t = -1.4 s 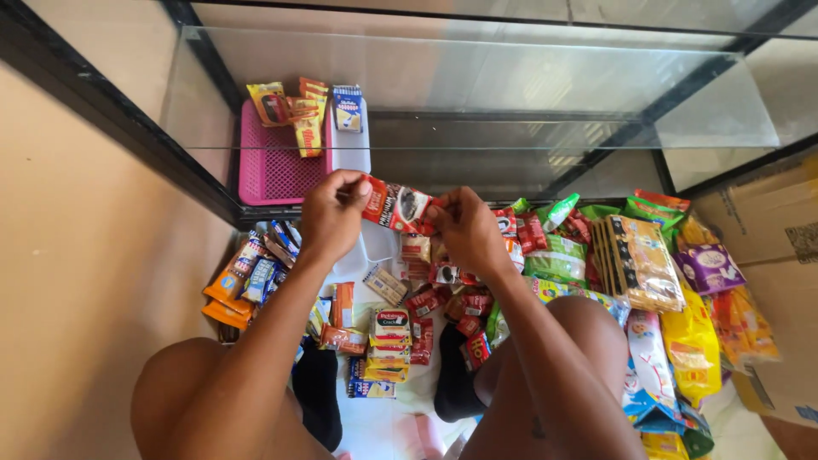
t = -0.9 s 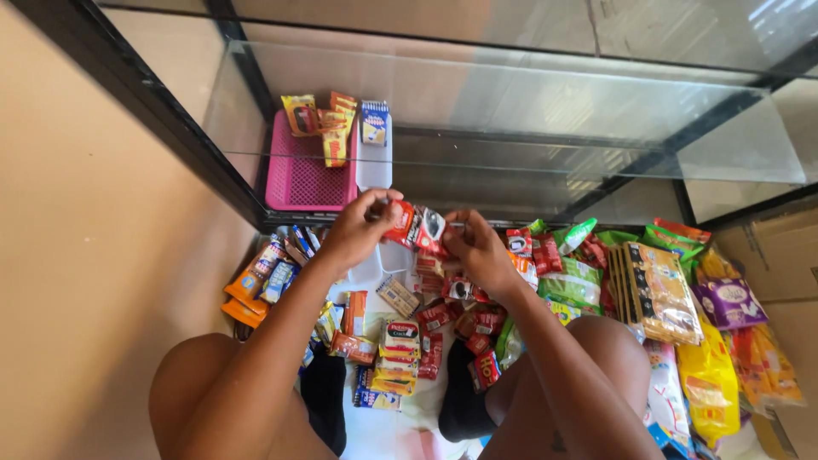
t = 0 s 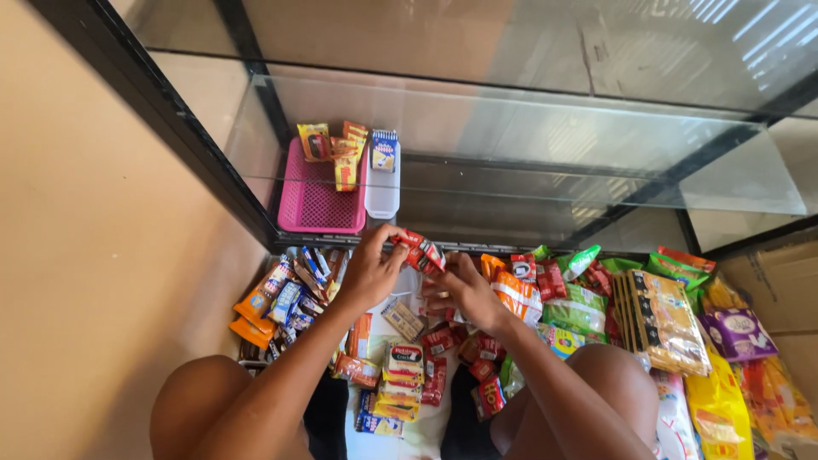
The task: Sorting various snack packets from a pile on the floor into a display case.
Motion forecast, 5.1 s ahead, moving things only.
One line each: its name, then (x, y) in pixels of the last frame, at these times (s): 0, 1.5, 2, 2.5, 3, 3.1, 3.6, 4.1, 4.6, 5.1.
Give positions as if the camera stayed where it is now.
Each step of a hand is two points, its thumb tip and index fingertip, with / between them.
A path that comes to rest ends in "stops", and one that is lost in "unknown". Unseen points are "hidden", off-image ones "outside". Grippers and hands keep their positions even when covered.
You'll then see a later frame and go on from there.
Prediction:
red cookie snack packet: (422, 253) (409, 259) (402, 264) (410, 260) (399, 269) (395, 276) (393, 278) (399, 283) (418, 283) (432, 268)
left hand: (407, 244)/(402, 236) (387, 242)/(389, 232) (376, 253)/(380, 232) (389, 232)/(389, 237) (381, 239)/(384, 236) (386, 239)/(382, 236) (382, 239)/(380, 229) (390, 252)/(387, 256) (412, 281)/(405, 282) (425, 266)/(423, 266)
right hand: (442, 273)/(439, 263) (415, 319)/(393, 298) (411, 295)/(415, 281) (414, 299)/(420, 274) (405, 297)/(407, 289) (403, 302)/(407, 293) (402, 306)/(402, 309) (401, 321)/(410, 321) (413, 300)/(418, 296) (438, 270)/(437, 265)

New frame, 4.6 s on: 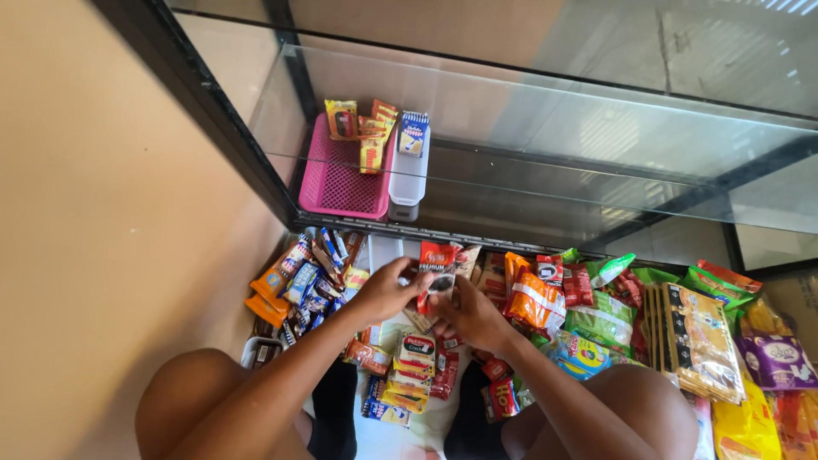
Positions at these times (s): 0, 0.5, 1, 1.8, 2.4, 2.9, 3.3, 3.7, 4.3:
red cookie snack packet: (436, 275) (450, 261) (464, 212) (451, 177) (448, 177) (446, 175) (438, 167) stops
left hand: (433, 278)/(425, 277) (447, 262)/(444, 261) (464, 205)/(456, 204) (451, 170)/(445, 164) (451, 164)/(440, 155) (452, 160)/(440, 151) (453, 156)/(438, 142) (460, 171)/(455, 149) (466, 326)/(477, 306)
right hand: (433, 298)/(438, 292) (461, 267)/(459, 262) (473, 217)/(474, 217) (459, 170)/(466, 170) (460, 158)/(462, 154) (458, 161)/(459, 157) (451, 163)/(454, 157) (465, 173)/(466, 170) (491, 292)/(489, 284)

